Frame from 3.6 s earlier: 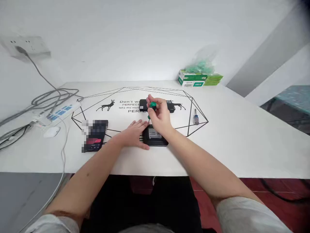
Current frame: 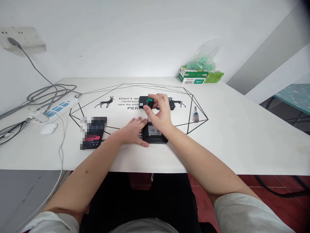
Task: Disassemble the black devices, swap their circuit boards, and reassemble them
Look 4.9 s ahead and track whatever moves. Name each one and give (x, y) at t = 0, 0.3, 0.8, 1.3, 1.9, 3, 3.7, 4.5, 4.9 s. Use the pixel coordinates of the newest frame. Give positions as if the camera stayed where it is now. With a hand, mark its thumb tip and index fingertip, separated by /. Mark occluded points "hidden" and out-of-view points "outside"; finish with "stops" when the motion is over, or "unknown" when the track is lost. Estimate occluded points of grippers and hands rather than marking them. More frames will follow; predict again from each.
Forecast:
green and black screwdriver: (149, 107) (150, 108) (149, 107) (148, 107) (151, 106) (157, 102) (147, 112) (148, 114) (147, 115)
black device with large white label: hidden (155, 132) (155, 132) (155, 132) (155, 133) (154, 132) (152, 127) stops
right hand: (146, 106)/(147, 97) (153, 105)/(148, 95) (146, 106)/(149, 93) (144, 108)/(146, 96) (146, 106)/(152, 93) (154, 99)/(162, 88) (143, 111)/(146, 102) (148, 107)/(147, 105) (150, 109)/(144, 106)

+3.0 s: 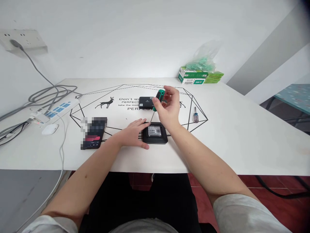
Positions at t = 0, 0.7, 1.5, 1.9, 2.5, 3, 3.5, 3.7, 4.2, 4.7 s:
green and black screwdriver: (157, 103) (148, 112) (149, 115) (147, 115) (148, 112) (149, 112) (148, 112) (149, 110) stops
black device with large white label: (155, 133) (153, 128) (152, 126) (153, 127) (152, 127) stops
left hand: (149, 144)/(149, 121) (149, 137)/(151, 120) (148, 134)/(151, 122) stops
right hand: (154, 99)/(162, 88) (144, 111)/(146, 103) (149, 107)/(148, 105) (151, 109)/(145, 107) (146, 111)/(145, 106) (147, 111)/(144, 105) (145, 111)/(145, 104) (147, 110)/(146, 101) (145, 111)/(148, 101) (145, 110)/(147, 99)

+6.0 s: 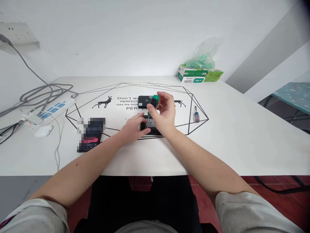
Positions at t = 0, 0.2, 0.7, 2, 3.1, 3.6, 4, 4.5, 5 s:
green and black screwdriver: (153, 106) (155, 104) (165, 97) (156, 104) (154, 106) (154, 106) (156, 104) stops
left hand: (148, 130)/(148, 124) (143, 124)/(143, 127) (126, 116)/(129, 113) (150, 139)/(152, 120) stops
right hand: (148, 105)/(156, 94) (150, 103)/(160, 92) (162, 97)/(168, 88) (151, 105)/(156, 96) (156, 100)/(151, 96) (157, 99)/(151, 95) (156, 100)/(154, 92) stops

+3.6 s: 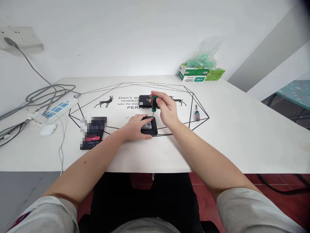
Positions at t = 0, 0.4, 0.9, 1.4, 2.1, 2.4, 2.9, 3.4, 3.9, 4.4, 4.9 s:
green and black screwdriver: (155, 105) (156, 103) (157, 103) (157, 102) (157, 103) (158, 101) (156, 100) (157, 101) (155, 101) (157, 100) (159, 99)
left hand: (151, 137)/(153, 119) (151, 137)/(153, 119) (151, 138)/(152, 119) (151, 138)/(152, 119) (151, 137)/(153, 119) (151, 138)/(152, 119) (152, 138)/(153, 119) (152, 138)/(153, 119) (151, 138)/(153, 119) (151, 138)/(153, 119) (148, 123)/(148, 122)
right hand: (157, 98)/(151, 94) (156, 99)/(154, 91) (156, 99)/(155, 90) (156, 100)/(156, 90) (160, 99)/(156, 93) (153, 101)/(156, 92) (153, 101)/(154, 90) (151, 101)/(154, 92) (150, 103)/(153, 92) (153, 101)/(158, 90) (156, 98)/(163, 89)

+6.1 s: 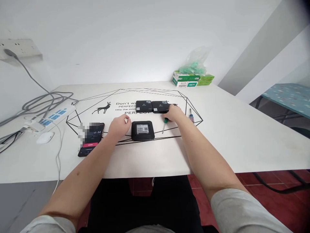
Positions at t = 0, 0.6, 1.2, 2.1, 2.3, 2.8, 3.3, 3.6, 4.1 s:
clear-handled screwdriver: (191, 116) (191, 104) (139, 115) (126, 112) (123, 108) (116, 110) (118, 111) (119, 111) (124, 110)
left hand: (128, 121)/(129, 121) (134, 126)/(133, 127) (142, 120)/(142, 115) (132, 107)/(125, 106) (129, 105)/(123, 105) (121, 107)/(107, 101) (123, 108)/(112, 102) (124, 110)/(112, 102) (130, 110)/(120, 100)
right hand: (162, 116)/(168, 110) (194, 105)/(195, 105) (136, 116)/(137, 116) (141, 141)/(136, 119) (141, 141)/(136, 119) (141, 140)/(136, 119) (144, 141)/(138, 119) stops

